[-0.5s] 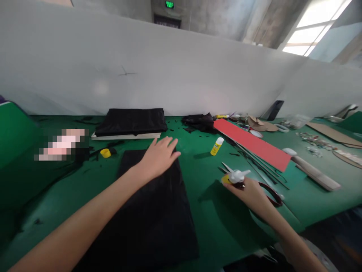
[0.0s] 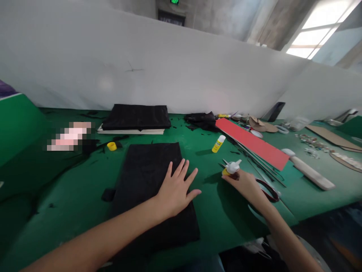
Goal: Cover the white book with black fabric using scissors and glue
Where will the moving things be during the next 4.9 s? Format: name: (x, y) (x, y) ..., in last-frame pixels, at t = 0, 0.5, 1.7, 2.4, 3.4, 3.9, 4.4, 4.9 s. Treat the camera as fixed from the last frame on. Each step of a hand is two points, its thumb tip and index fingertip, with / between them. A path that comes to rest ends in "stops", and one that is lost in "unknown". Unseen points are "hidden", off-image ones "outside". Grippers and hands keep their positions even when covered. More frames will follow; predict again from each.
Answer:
book with black fabric cover: (152, 193) (152, 193) (152, 193) (165, 192) (179, 188) stops
black fabric piece with colorful pattern: (201, 120) (201, 120) (201, 120) (201, 120) (201, 122) (195, 114) (181, 87) (158, 163)
left hand: (204, 195)/(201, 170) (223, 268)/(221, 211) (208, 216)/(215, 204) unknown
right hand: (224, 175)/(229, 176) (240, 179)/(249, 169) (151, 153)/(154, 144) (155, 141)/(162, 146) (205, 119)/(208, 117) (204, 95)/(207, 96) (192, 60)/(190, 63) (185, 168)/(176, 162)

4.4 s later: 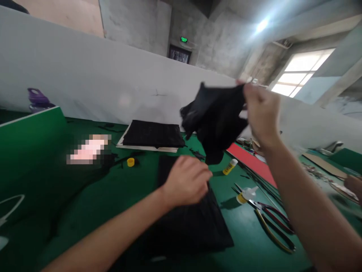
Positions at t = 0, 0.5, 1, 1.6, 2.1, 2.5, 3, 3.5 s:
black fabric piece with colorful pattern: (215, 119) (180, 182) (178, 190) (182, 194) (179, 202) (181, 199) (179, 197) (178, 214)
left hand: (205, 181)/(210, 176) (176, 178)/(175, 170) (181, 166)/(177, 168) (185, 195)/(190, 177) (155, 199)/(165, 182) (146, 164)/(146, 161) (155, 166)/(156, 163) (177, 167)/(176, 166)
right hand: (235, 105)/(225, 103) (211, 190)/(200, 183) (206, 173)/(203, 171) (196, 181)/(195, 180) (230, 209)/(219, 200) (212, 160)/(208, 144) (208, 212)/(199, 201) unknown

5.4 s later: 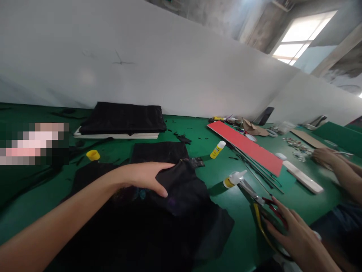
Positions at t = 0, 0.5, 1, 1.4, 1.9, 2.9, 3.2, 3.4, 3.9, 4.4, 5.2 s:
black fabric piece with colorful pattern: (156, 215) (149, 221) (144, 212) (148, 215) (151, 215) (149, 217) (143, 220) (132, 227) (130, 237) (130, 239) (130, 241)
scissors with red and yellow handles: hidden hidden (247, 208) (245, 209) (241, 206) (233, 213) (231, 218) (231, 236) (230, 244) (229, 250) (230, 251)
left hand: (168, 195)/(178, 166) (171, 180)/(182, 158) (164, 184)/(177, 141) (165, 192)/(179, 139) (169, 177)/(179, 143) (168, 175)/(178, 146) (171, 172)/(179, 149) (192, 188)/(206, 183) (196, 231)/(215, 225) (201, 241)/(217, 235) (198, 233)/(203, 236)

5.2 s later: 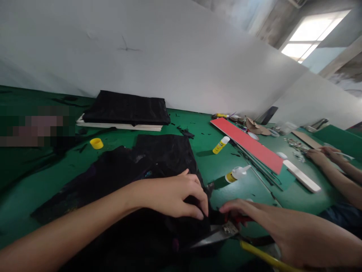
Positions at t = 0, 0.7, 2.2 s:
scissors with red and yellow handles: (240, 236) (239, 232) (239, 227)
left hand: (204, 221)/(208, 223) (208, 219)/(205, 222) (205, 204)/(204, 209)
right hand: (275, 271)/(220, 213) outside/(233, 227) outside/(235, 224)

